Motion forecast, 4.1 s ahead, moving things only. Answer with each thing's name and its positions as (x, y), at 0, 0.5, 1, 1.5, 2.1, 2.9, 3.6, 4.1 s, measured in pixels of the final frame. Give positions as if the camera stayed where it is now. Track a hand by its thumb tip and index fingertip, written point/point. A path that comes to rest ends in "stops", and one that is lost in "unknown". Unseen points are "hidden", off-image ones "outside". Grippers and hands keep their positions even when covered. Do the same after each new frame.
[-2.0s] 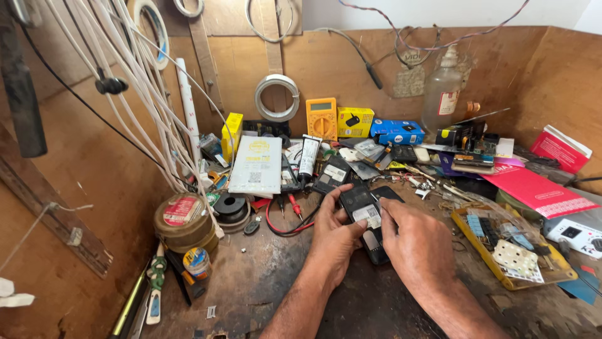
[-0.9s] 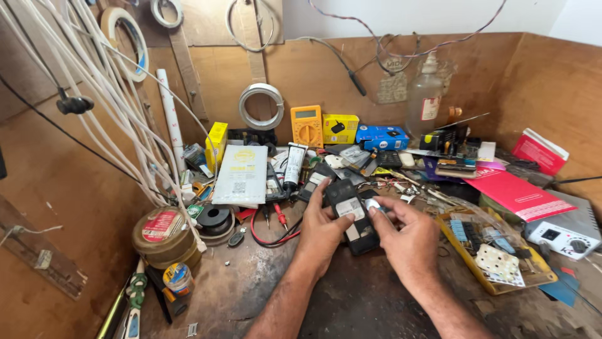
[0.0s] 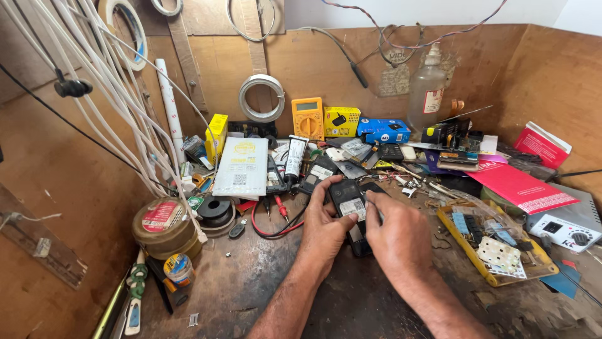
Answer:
small cutter knife with blue and yellow bands: (370, 201) (383, 222) (380, 211) (369, 206) (386, 225) (377, 217) (384, 231) (376, 213)
left hand: (357, 217)/(341, 178) (352, 217)/(336, 179) (350, 212)/(340, 187) (350, 211)/(339, 185) (348, 212)/(341, 185) (345, 208)/(335, 185) stops
right hand: (369, 207)/(371, 197) (371, 205)/(369, 200) (372, 211)/(373, 197) (369, 209)/(370, 199) (376, 208)/(372, 201) (372, 217)/(373, 205) (371, 215)/(368, 212) (373, 213)/(374, 203)

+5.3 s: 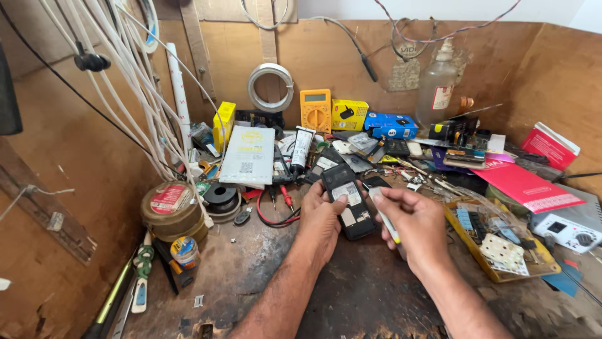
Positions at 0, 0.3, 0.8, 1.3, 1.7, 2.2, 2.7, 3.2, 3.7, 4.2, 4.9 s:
black keypad phone body with circuit board and screen: (348, 201) (346, 198) (348, 197) (355, 193) (357, 187) (354, 187) stops
small cutter knife with blue and yellow bands: (387, 219) (378, 205) (373, 201) (390, 212) (392, 197) (392, 203) (391, 208) (384, 206) (397, 224) (390, 207) (381, 201)
left hand: (346, 197)/(344, 177) (343, 191)/(334, 171) (345, 192)/(338, 174) (350, 184)/(353, 171) (361, 200)/(344, 167) (357, 204)/(344, 167) stops
right hand: (378, 199)/(376, 193) (371, 203)/(373, 192) (372, 206)/(373, 197) (383, 193)/(380, 185) (389, 197)/(390, 185) (384, 201)/(387, 190) (383, 205)/(387, 192) (381, 204)/(383, 194) (387, 201)/(387, 192) (382, 203)/(383, 191) (379, 198)/(378, 189)

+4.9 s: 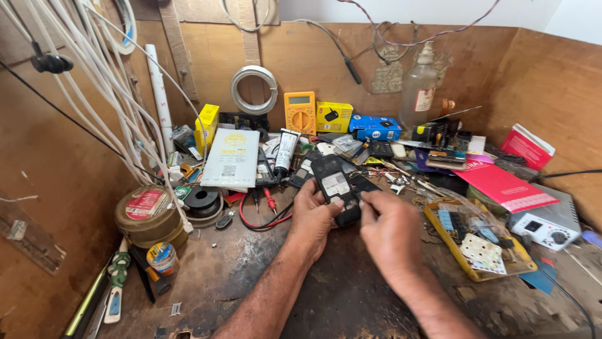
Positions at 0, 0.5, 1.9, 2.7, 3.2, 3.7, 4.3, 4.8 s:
black keypad phone body with circuit board and screen: (337, 189) (337, 189) (349, 197) (346, 195) (329, 213) stops
small cutter knife with blue and yellow bands: (365, 202) (376, 199) (381, 212) (401, 216) (382, 198) (350, 203) (341, 202) (348, 207)
left hand: (341, 204)/(332, 176) (340, 203)/(334, 177) (348, 213)/(337, 167) (327, 172)/(333, 184) (295, 167)/(315, 175) (296, 169)/(315, 178) (295, 173)/(315, 179) (290, 175)/(310, 180)
right hand: (363, 199)/(363, 190) (372, 200)/(373, 191) (375, 193)/(371, 189) (376, 200)/(380, 214) (387, 186)/(366, 217) (342, 206)/(346, 192) (340, 210)/(339, 195) (338, 203)/(338, 200)

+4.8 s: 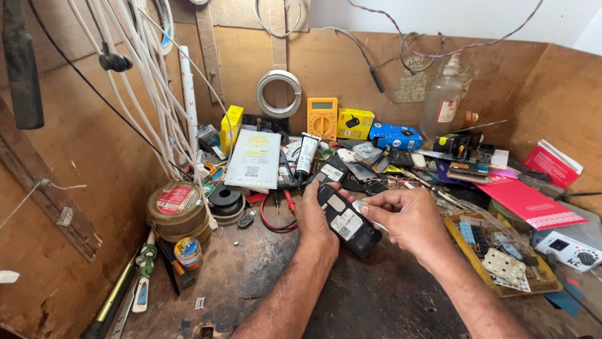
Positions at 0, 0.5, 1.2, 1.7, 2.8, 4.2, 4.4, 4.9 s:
black keypad phone body with circuit board and screen: (348, 221) (345, 218) (348, 220) (348, 222) (349, 224) (349, 217) (354, 218) (375, 201)
small cutter knife with blue and yellow bands: (373, 216) (363, 207) (380, 220) (361, 200) (370, 215) (399, 210) (405, 224) (403, 228)
left hand: (314, 180)/(335, 186) (315, 181)/(333, 185) (314, 181)/(333, 186) (315, 180)/(336, 185) (310, 177)/(337, 186) (309, 175)/(333, 183) (318, 174)/(338, 182) (337, 173)/(371, 191)
right hand: (363, 211)/(363, 207) (362, 214)/(362, 203) (362, 209)/(362, 209) (360, 201)/(361, 192) (356, 200)/(353, 198) (398, 209)/(402, 202) (377, 218)/(389, 201) (380, 224)/(389, 218)

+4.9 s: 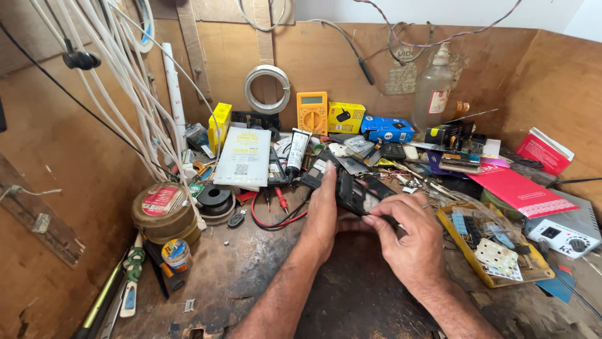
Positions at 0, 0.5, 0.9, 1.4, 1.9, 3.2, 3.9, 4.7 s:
black keypad phone body with circuit board and screen: (364, 196) (371, 197) (375, 197) (367, 199) (359, 205) (359, 212) (356, 209) (355, 205)
small cutter knife with blue and yellow bands: (392, 222) (411, 225) (421, 232) (433, 242) (433, 242) (433, 242) (433, 242) (400, 226)
black phone rear housing frame: hidden hidden hidden hidden (361, 205) (374, 182) (430, 190) (410, 186)
left hand: (325, 169)/(360, 186) (346, 187)/(362, 179) (366, 202)/(374, 182) (360, 191)/(359, 174) (342, 182)/(361, 174) (349, 182)/(365, 178) (339, 183)/(364, 187) (338, 185)/(357, 179)
right hand: (369, 219)/(377, 213) (384, 209)/(399, 191) (370, 214)/(387, 191) (353, 233)/(368, 198) (352, 249)/(361, 227) (392, 207)/(396, 195) (423, 197)/(448, 181) (387, 225)/(398, 223)

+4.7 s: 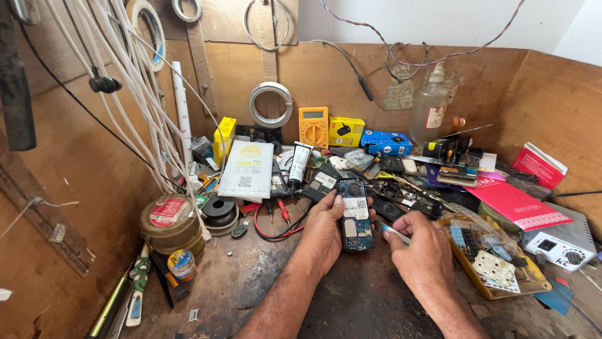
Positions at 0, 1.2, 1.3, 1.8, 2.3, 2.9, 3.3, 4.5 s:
black keypad phone body with circuit board and screen: (355, 215) (343, 212) (340, 214) (341, 222) (345, 223) (343, 222) (346, 224) (361, 227)
small cutter knife with blue and yellow bands: (399, 235) (370, 242) (369, 242) (371, 239) (397, 225) (407, 227) (387, 231) (387, 231)
phone front cover with keypad: hidden (355, 214) (355, 213) (357, 215) (371, 220) (391, 203) (388, 206) hidden
left hand: (338, 195)/(357, 189) (333, 196)/(348, 186) (333, 189)/(350, 190) (337, 193)/(357, 198) (334, 197)/(360, 194) (329, 193)/(351, 189) (333, 192)/(360, 190) (348, 189)/(377, 198)
right hand: (386, 235)/(397, 232) (367, 232)/(362, 225) (366, 231)/(360, 224) (369, 228)/(367, 225) (382, 222)/(391, 217) (390, 222)/(418, 199) (385, 217)/(391, 203) (391, 196)/(379, 190)

